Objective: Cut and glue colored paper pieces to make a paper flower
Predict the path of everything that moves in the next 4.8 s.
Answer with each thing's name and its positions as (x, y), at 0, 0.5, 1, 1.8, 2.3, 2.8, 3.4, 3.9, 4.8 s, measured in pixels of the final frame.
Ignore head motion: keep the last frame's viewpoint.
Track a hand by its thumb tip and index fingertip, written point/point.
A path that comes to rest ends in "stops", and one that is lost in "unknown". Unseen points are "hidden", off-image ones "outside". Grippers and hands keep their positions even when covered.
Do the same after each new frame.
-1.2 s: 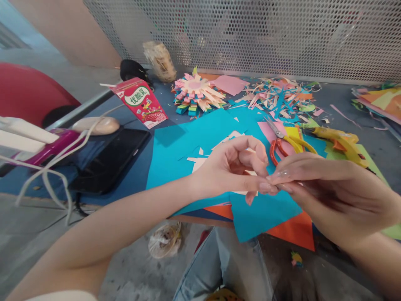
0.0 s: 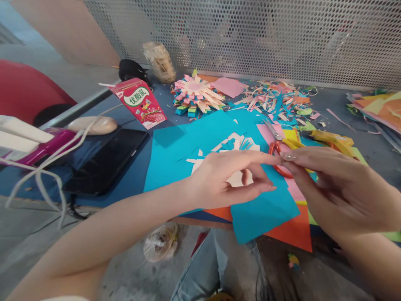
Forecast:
pale pink and blue paper flower: (234, 142) (234, 142) (234, 142) (234, 142) (234, 142) (234, 142) (234, 142) (248, 137) (268, 129)
left hand: (270, 189)/(294, 170) (272, 186)/(301, 160) (286, 194)/(342, 197) (334, 226)/(318, 161) (334, 267)/(349, 255) unknown
right hand: (293, 168)/(279, 164) (294, 147)/(301, 136) (290, 183)/(307, 132) outside outside (316, 220)/(292, 204) (279, 184)/(278, 182) (268, 163)/(263, 172) (295, 134)/(286, 139)

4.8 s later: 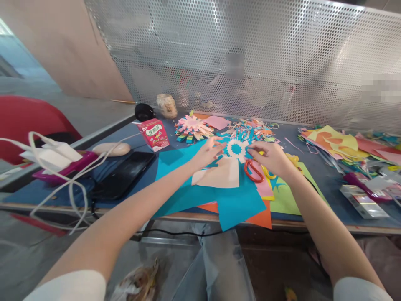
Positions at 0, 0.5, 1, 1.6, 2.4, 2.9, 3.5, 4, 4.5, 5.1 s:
pale pink and blue paper flower: (236, 150) (264, 120) (227, 150) (227, 149) (227, 148) (235, 144) (237, 144) (236, 147) (235, 148) (234, 149)
left hand: (225, 145)/(223, 142) (230, 173)/(231, 164) (234, 183)/(237, 178) (232, 179)/(232, 181) (226, 154)/(222, 158) (189, 122)/(189, 132) (258, 253)/(266, 231) (217, 189)/(220, 168) (193, 179)/(198, 166) (187, 176)/(188, 166)
right hand: (249, 152)/(246, 155) (270, 122)/(269, 123) (233, 149)/(237, 150) (234, 150)/(238, 151) (230, 155)/(239, 152) (237, 150)/(245, 148) (239, 150)/(246, 146) (240, 151)/(246, 147) (241, 153)/(244, 149) (240, 154)/(242, 150)

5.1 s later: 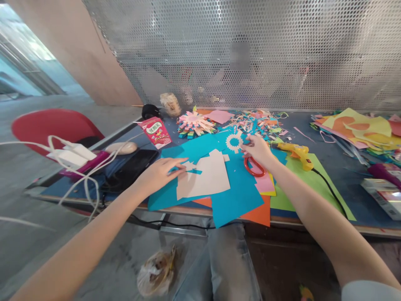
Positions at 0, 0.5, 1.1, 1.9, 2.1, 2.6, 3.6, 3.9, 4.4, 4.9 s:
pale pink and blue paper flower: (234, 142) (233, 141) (230, 146) (228, 161) stops
pale pink paper strip: (186, 166) (181, 161) (214, 142) (207, 142) (208, 140) (208, 142) (208, 143) (208, 142) (209, 140) (204, 137)
yellow hot glue gun: (298, 152) (298, 152) (298, 152) (291, 149) (294, 141) (243, 135) (233, 139) (232, 139) (278, 132) (271, 144)
left hand: (184, 170)/(188, 161) (186, 156)/(185, 145) (218, 139)/(213, 136) (210, 135)/(207, 135) (211, 135)/(208, 135) (212, 138)/(209, 138) (212, 139)/(209, 138) (213, 139)/(210, 138) (214, 139)/(210, 140) (209, 134)/(207, 136)
right hand: (240, 146)/(242, 142) (239, 146)/(242, 141) (234, 149)/(240, 149) (285, 152)/(293, 151) (292, 145)/(301, 150) (247, 147)/(260, 143) (245, 148)/(253, 147) (246, 148)/(253, 148) (277, 140)/(290, 134) (231, 160)/(234, 150)

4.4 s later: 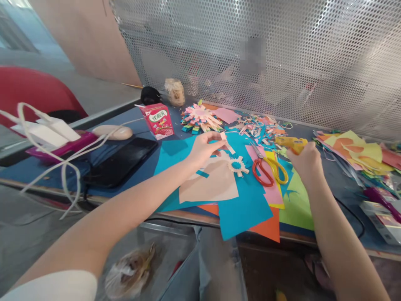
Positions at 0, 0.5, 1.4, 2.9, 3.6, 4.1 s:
pale pink and blue paper flower: (237, 166) (237, 165) (245, 154) (247, 158) (239, 159) (242, 156)
pale pink paper strip: (227, 143) (223, 139) (224, 138) hidden (227, 136) (231, 134)
yellow hot glue gun: (294, 145) (293, 157) stops
left hand: (228, 141)/(223, 141) (224, 135)/(220, 136) (223, 137)/(219, 133) unknown
right hand: (286, 152)/(299, 148) (239, 165)/(243, 154) (252, 151)/(260, 147) (263, 171)/(258, 177) (250, 163)/(255, 154) (253, 158)/(259, 151)

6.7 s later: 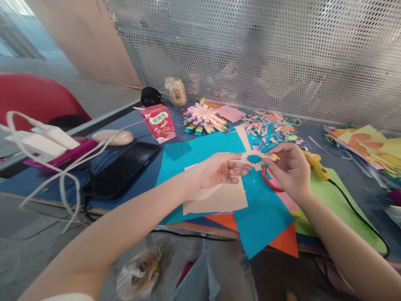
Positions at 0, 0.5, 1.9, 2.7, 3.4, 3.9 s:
pale pink and blue paper flower: (254, 159) (255, 160) (252, 153) (239, 141) (239, 143) (238, 145)
pale pink paper strip: (243, 138) (240, 175) (248, 140) (254, 159) stops
yellow hot glue gun: (315, 163) (315, 163) (315, 163) (309, 158) (307, 135) (283, 143)
left hand: (245, 154)/(247, 160) (243, 155)/(241, 153) (249, 158)/(238, 143) (236, 146)/(224, 137) (238, 146)/(224, 139) (239, 147)/(227, 140)
right hand: (264, 160)/(272, 156) (260, 166)/(270, 151) (252, 163)/(252, 160) (300, 160)/(316, 166) (299, 150)/(318, 147) (281, 158)/(292, 162)

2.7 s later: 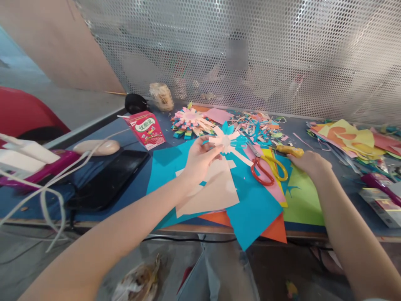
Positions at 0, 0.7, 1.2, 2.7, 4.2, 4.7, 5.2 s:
pale pink and blue paper flower: (226, 141) (226, 144) (226, 145) (226, 145) (252, 155) (250, 164) (256, 171)
pale pink paper strip: (241, 157) (240, 158) (242, 160) (239, 159) (243, 131) (239, 144) (238, 167)
yellow hot glue gun: (293, 152) (287, 132) (266, 140) (267, 140) (300, 155) stops
left hand: (223, 146)/(212, 139) (225, 146)/(212, 140) (226, 148)/(215, 142) (227, 148)/(214, 142) (230, 160)/(231, 144) (239, 174)/(239, 149) (242, 182)/(241, 183)
right hand: (286, 155)/(301, 159) (282, 145)/(297, 141) (266, 155)/(275, 157) (269, 153)/(276, 153) (256, 158)/(259, 161) (259, 167)/(254, 167) (271, 175)/(259, 175)

